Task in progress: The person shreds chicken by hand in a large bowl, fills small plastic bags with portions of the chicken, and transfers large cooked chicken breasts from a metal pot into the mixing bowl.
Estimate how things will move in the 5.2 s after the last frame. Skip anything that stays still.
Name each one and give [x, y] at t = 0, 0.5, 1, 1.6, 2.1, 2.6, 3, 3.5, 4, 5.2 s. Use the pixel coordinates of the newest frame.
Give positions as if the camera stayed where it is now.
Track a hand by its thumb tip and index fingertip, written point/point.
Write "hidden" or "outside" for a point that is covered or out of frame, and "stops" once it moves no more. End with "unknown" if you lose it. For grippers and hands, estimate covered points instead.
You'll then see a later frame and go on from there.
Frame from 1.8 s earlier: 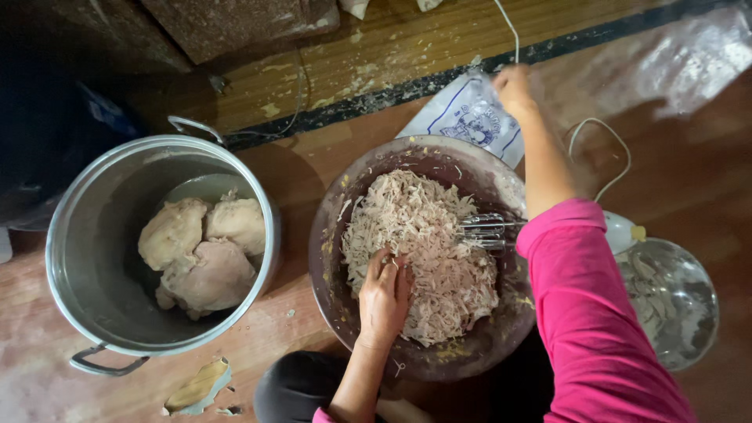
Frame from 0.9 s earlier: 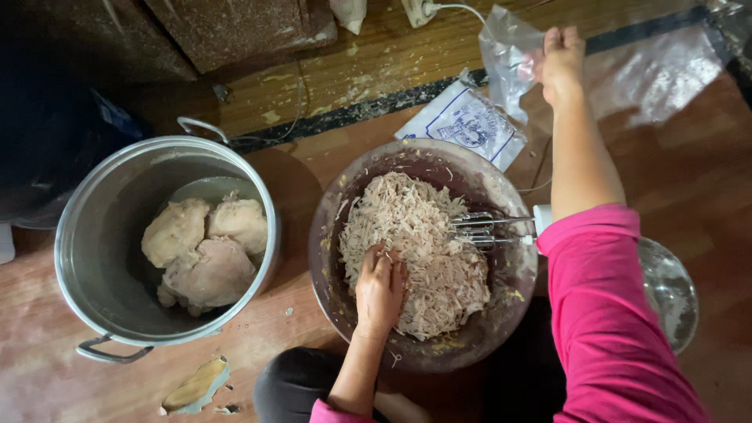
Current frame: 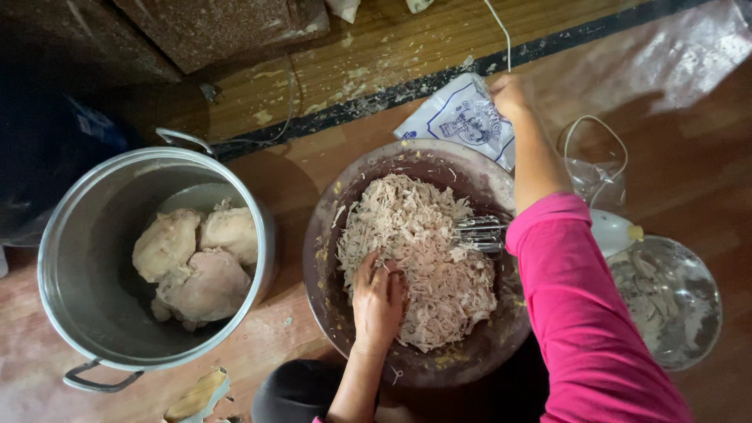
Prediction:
translucent white plastic bag: hidden hidden [473, 102] [516, 73] [575, 76] [664, 247] outside [495, 361] [454, 357] [411, 316]
blue-printed packet of plastic bags: [461, 120] [452, 121] [450, 118] [477, 134] stops
left hand: [392, 274]/[392, 265] [395, 276]/[390, 269] [394, 278]/[388, 267] [388, 280]/[388, 262] [402, 294]/[394, 271] [453, 326]/[410, 282] [481, 383]/[412, 288] [358, 380]/[402, 341] [438, 418]/[421, 389] [371, 317]/[367, 334]
right hand: [487, 96]/[486, 93] [486, 113]/[478, 118] [483, 110]/[479, 116] [551, 51]/[550, 37] outside outside outside [581, 294]/[595, 275] [506, 285]/[528, 254] [483, 303]/[502, 278]

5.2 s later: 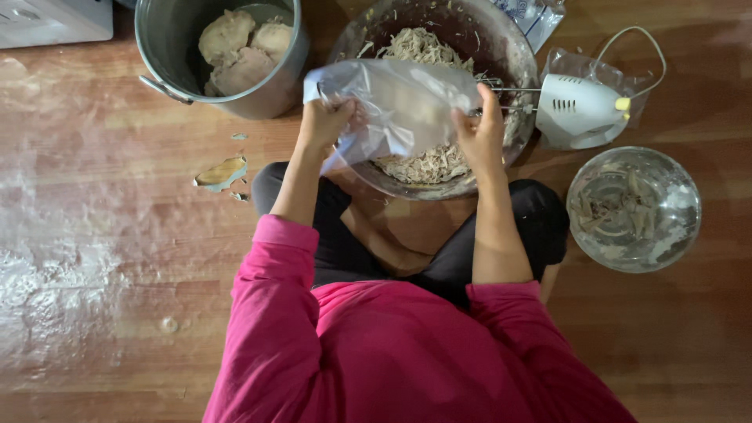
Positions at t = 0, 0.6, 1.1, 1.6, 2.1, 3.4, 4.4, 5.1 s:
translucent white plastic bag: [394, 108] [399, 95] [405, 113] [394, 103] [430, 123] [281, 135] [257, 136] [296, 146]
left hand: [363, 104]/[356, 120] [406, 107]/[398, 117] [400, 96]/[393, 105] [395, 107]/[392, 117] [441, 84]/[418, 104] [252, 146]/[223, 119] [262, 183]/[272, 172] [298, 184]/[240, 145]
right hand: [455, 112]/[477, 87] [417, 119]/[417, 120] [418, 117]/[416, 123] [415, 108]/[421, 111] [438, 102]/[448, 100] [231, 108]/[260, 111] [383, 203]/[389, 205] [400, 110]/[401, 111]

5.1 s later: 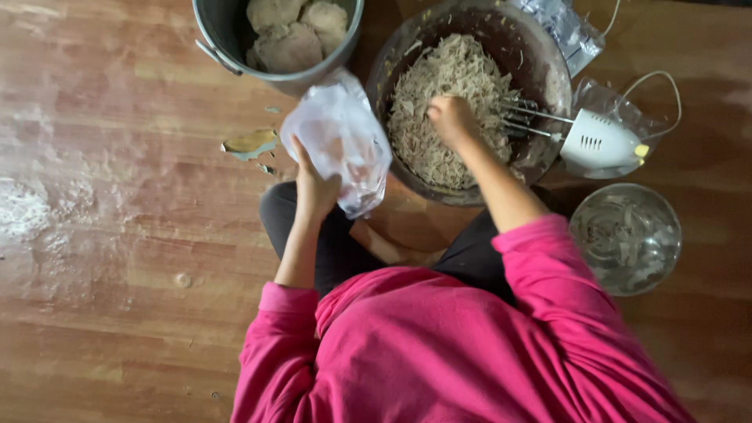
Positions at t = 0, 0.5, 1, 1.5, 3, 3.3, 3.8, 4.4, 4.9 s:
translucent white plastic bag: [341, 141] [335, 146] [335, 150] [345, 153] [309, 140] [314, 139] [324, 154] [323, 146] [308, 142]
handful of shredded chicken: hidden hidden hidden [430, 139] hidden [308, 146] [299, 152] stops
left hand: [336, 177]/[289, 132] [351, 189]/[325, 136] [351, 188]/[321, 145] [358, 190]/[331, 140] [332, 182]/[300, 139] [312, 177]/[288, 144] [315, 181]/[294, 151] [345, 158]/[344, 153] [348, 122]/[347, 110]
right hand: [433, 113]/[434, 114] [430, 121]/[425, 122] [452, 166]/[437, 136] [436, 127]/[431, 134] [319, 145]/[325, 127] [338, 131]/[320, 127] [402, 144]/[389, 123] [419, 127]/[428, 89] [421, 130]/[414, 109]

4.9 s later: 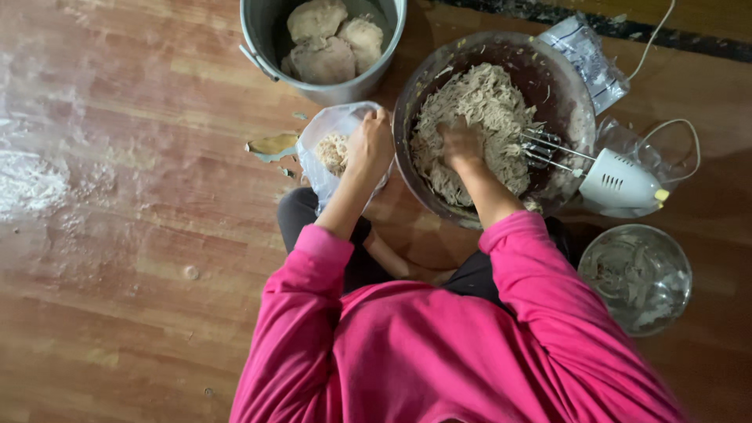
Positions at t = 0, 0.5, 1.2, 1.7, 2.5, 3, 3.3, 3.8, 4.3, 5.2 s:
handful of shredded chicken: hidden [470, 127] [368, 142] [335, 158] hidden hidden hidden hidden hidden hidden
left hand: [380, 138]/[381, 127] [335, 188]/[317, 172] [333, 190]/[313, 146] [317, 186]/[292, 145] [315, 185]/[296, 152] [431, 155]/[430, 150] [466, 146]/[462, 158] [466, 143]/[459, 146] [424, 166]/[421, 156] [455, 157]/[449, 158]
right hand: [448, 152]/[443, 131] [471, 137]/[480, 117] [362, 155]/[364, 124] [347, 171]/[334, 154] [450, 131]/[450, 136] [455, 145]/[452, 138] [484, 145]/[480, 143] [485, 141]/[483, 136] [454, 170]/[451, 176] [475, 154]/[471, 149]

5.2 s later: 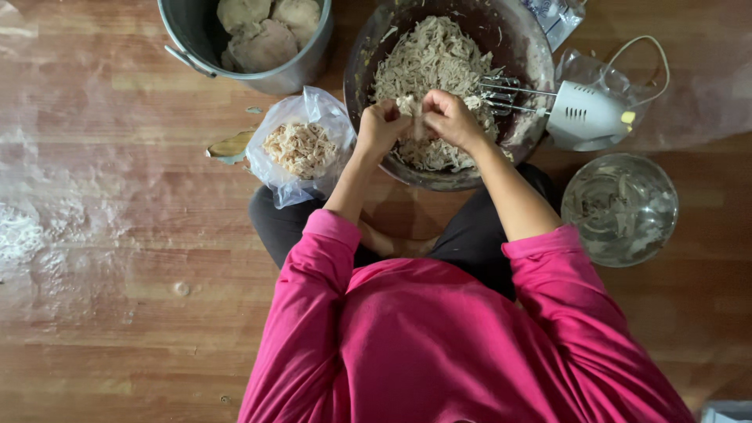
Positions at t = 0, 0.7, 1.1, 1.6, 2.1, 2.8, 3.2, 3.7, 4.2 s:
handful of shredded chicken: hidden hidden hidden hidden hidden [430, 97] [295, 138] hidden hidden
left hand: [409, 119]/[403, 121] [406, 135]/[402, 101] [396, 137]/[397, 122] [380, 148]/[384, 132] [317, 146]/[313, 133] [272, 183]/[267, 163] [265, 185]/[247, 149] [242, 191]/[225, 153] [305, 183]/[303, 172]
right hand: [428, 112]/[423, 107] [454, 157]/[452, 136] [437, 134]/[443, 124] [439, 116]/[437, 99] [429, 142]/[428, 120] [429, 108]/[430, 96] [301, 158]/[300, 139] [308, 149]/[309, 143] [305, 157]/[289, 152]

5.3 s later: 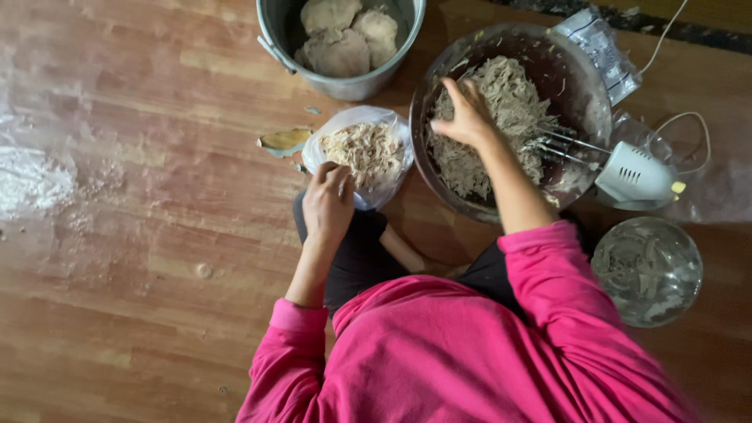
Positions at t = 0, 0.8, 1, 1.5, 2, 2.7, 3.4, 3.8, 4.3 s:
handful of shredded chicken: hidden [478, 110] [487, 109] [348, 157] hidden hidden hidden hidden hidden
left hand: [349, 178]/[349, 170] [355, 174]/[322, 154] [337, 187]/[318, 152] [337, 188]/[319, 147] [327, 188]/[309, 148] [346, 174]/[323, 150] [412, 183]/[409, 156] [430, 190]/[430, 170] [453, 176]/[455, 166]
right hand: [437, 128]/[435, 97] [480, 122]/[481, 98] [488, 114]/[490, 90] [354, 171]/[345, 144] [371, 143]/[382, 138] [452, 125]/[446, 113] [488, 134]/[487, 131] [465, 156]/[460, 147] [475, 155]/[477, 149]

